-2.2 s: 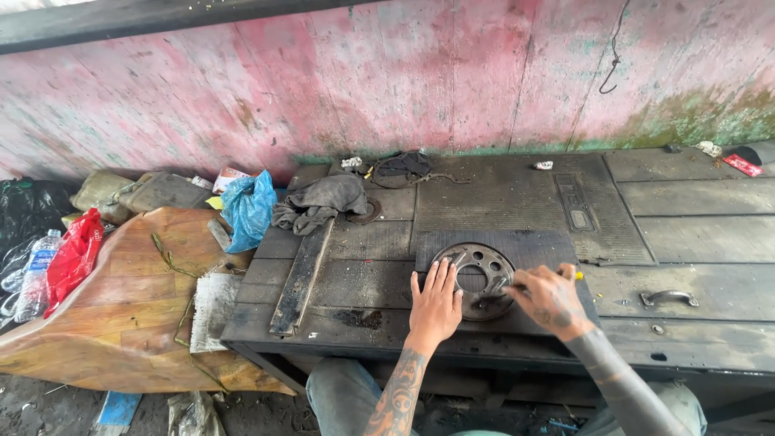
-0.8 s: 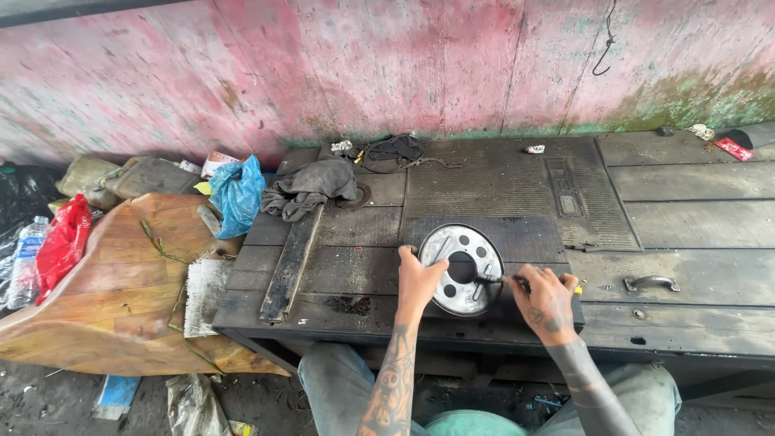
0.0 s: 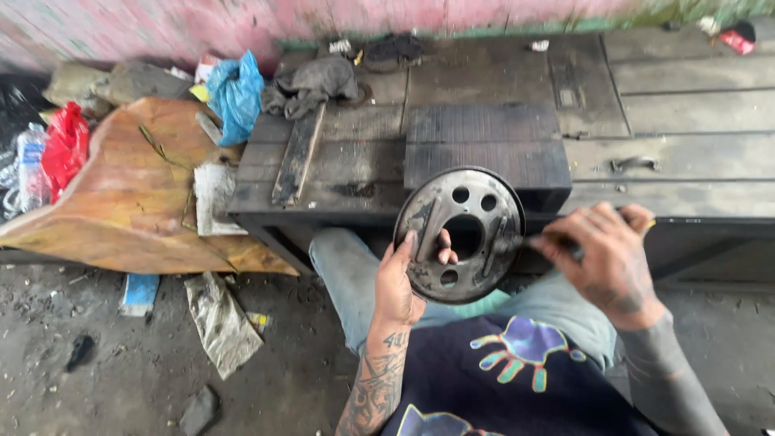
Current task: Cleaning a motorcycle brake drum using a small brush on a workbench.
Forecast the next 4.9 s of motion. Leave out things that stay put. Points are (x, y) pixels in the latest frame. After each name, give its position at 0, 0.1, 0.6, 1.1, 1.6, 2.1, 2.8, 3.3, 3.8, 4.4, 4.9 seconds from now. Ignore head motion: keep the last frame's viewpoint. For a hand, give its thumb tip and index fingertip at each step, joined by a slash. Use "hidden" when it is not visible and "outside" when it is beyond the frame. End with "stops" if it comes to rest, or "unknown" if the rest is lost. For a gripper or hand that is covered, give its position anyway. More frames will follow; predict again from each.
round metal brake plate with holes: (460, 236) (457, 245) (471, 255) (466, 256) (467, 254) (461, 256) (472, 255) (473, 255) (465, 244) (471, 249) (484, 257)
small yellow-handled wire brush: (569, 237) (564, 255) (584, 250) (576, 244) (553, 223) (555, 230) (566, 235) (574, 231) (567, 225) (549, 254) (557, 221)
left hand: (411, 233)/(440, 221) (405, 241)/(437, 231) (426, 244)/(455, 238) (422, 246)/(449, 241) (417, 241)/(451, 234) (406, 242)/(443, 237) (416, 244)/(451, 242) (418, 243)/(452, 237) (407, 239)/(444, 229) (415, 243)/(448, 235) (412, 245)/(469, 244)
right hand: (532, 243)/(549, 238) (517, 261)/(537, 253) (549, 252)/(565, 253) (537, 249)/(551, 245) (517, 230)/(531, 226) (518, 238)/(535, 234) (530, 246)/(543, 238) (543, 235)/(558, 230) (542, 222)/(554, 222) (509, 274)/(519, 263) (512, 223)/(525, 221)

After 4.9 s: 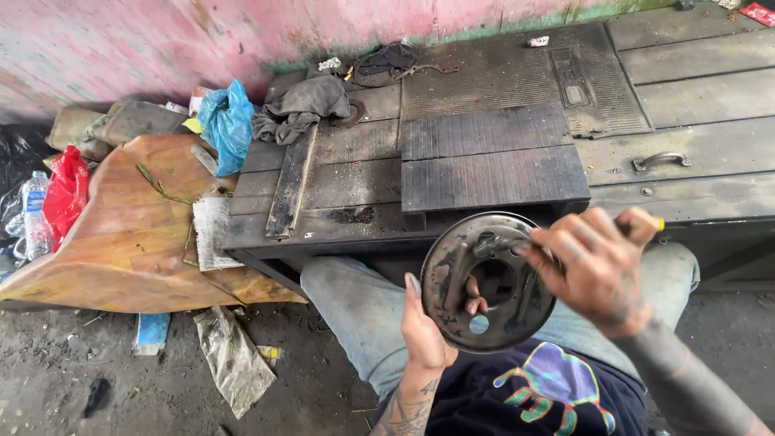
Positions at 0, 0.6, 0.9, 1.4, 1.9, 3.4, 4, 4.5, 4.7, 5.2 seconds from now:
round metal brake plate with holes: (489, 282) (501, 278) (496, 281) (505, 297) (503, 293) (501, 308) (506, 307) (506, 308) (504, 308) (494, 302)
small yellow-handled wire brush: (569, 237) (556, 205) (544, 230) (534, 250) (540, 247) (535, 264) (550, 271) (559, 259) (544, 279) (539, 268)
left hand: (407, 275)/(471, 268) (426, 253)/(488, 270) (422, 255)/(480, 268) (435, 260)/(492, 285) (438, 261)/(494, 283) (448, 271)/(492, 287) (445, 276)/(493, 293) (442, 279)/(495, 304) (439, 278)/(488, 297) (430, 277)/(485, 302)
right hand: (516, 245)/(532, 239) (502, 213)/(523, 210) (494, 244)/(512, 238) (489, 267)/(506, 262) (492, 266)/(511, 260) (495, 274)/(511, 270) (507, 284)/(522, 278) (515, 264)/(535, 264) (496, 292)/(514, 288) (498, 275)/(512, 274)

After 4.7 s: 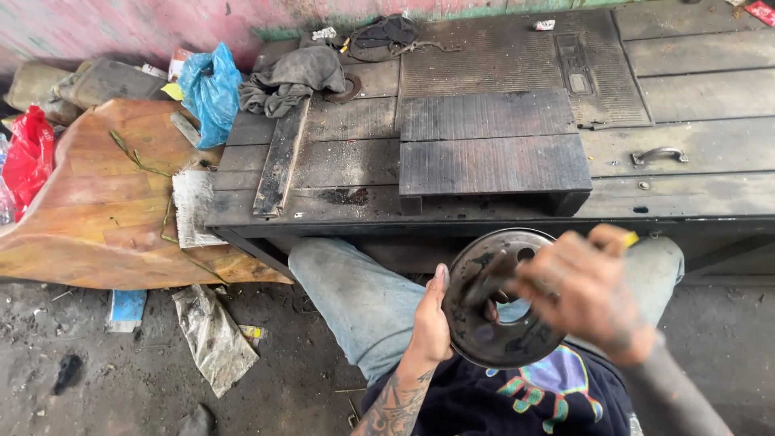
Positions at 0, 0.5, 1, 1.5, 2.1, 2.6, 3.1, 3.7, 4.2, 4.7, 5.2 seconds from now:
round metal brake plate with holes: (507, 298) (498, 292) (494, 283) (502, 294) (513, 299) (516, 287) (507, 275) (481, 276) (441, 276) (432, 268) (444, 268)
small yellow-handled wire brush: (555, 271) (550, 260) (549, 266) (549, 260) (589, 234) (570, 245) (578, 235) (516, 314) (549, 313) (554, 285) (565, 271)
left hand: (441, 264)/(492, 286) (432, 264)/(487, 291) (434, 268)/(472, 257) (439, 273)/(489, 269) (441, 272)/(500, 290) (442, 263)/(494, 268) (435, 262)/(483, 253) (412, 279)/(455, 261) (370, 295)/(405, 277) (358, 292)/(407, 268) (368, 285)/(413, 257)
right hand: (504, 282)/(523, 280) (506, 265)/(521, 264) (501, 275)/(518, 272) (506, 273)/(521, 266) (552, 234)/(568, 240) (526, 251)/(542, 251) (529, 242)/(551, 240) (480, 316)/(505, 319) (506, 317)/(528, 318) (516, 285)/(545, 292) (523, 267)/(555, 278)

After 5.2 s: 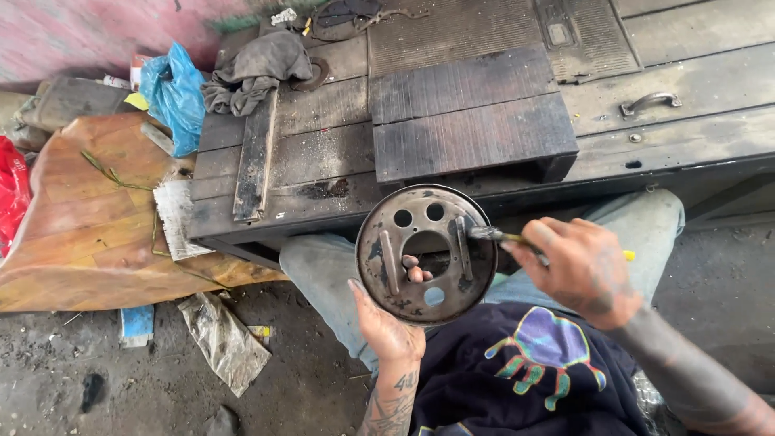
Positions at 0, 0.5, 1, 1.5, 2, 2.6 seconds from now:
round metal brake plate with holes: (426, 256) (460, 266) (470, 279) (473, 278) (461, 276) (468, 281)
small yellow-handled wire brush: (551, 245) (545, 228) (533, 237) (513, 270) (506, 263) (502, 268)
left hand: (349, 283)/(393, 248) (378, 287)/(434, 255) (401, 284)/(457, 278) (401, 283)/(446, 255) (387, 288)/(429, 254) (393, 288)/(439, 257)
right hand: (507, 245)/(541, 253) (498, 222)/(530, 235) (472, 241)/(498, 243) (466, 277)/(491, 275) (466, 268)/(495, 274) (465, 276)/(496, 276)

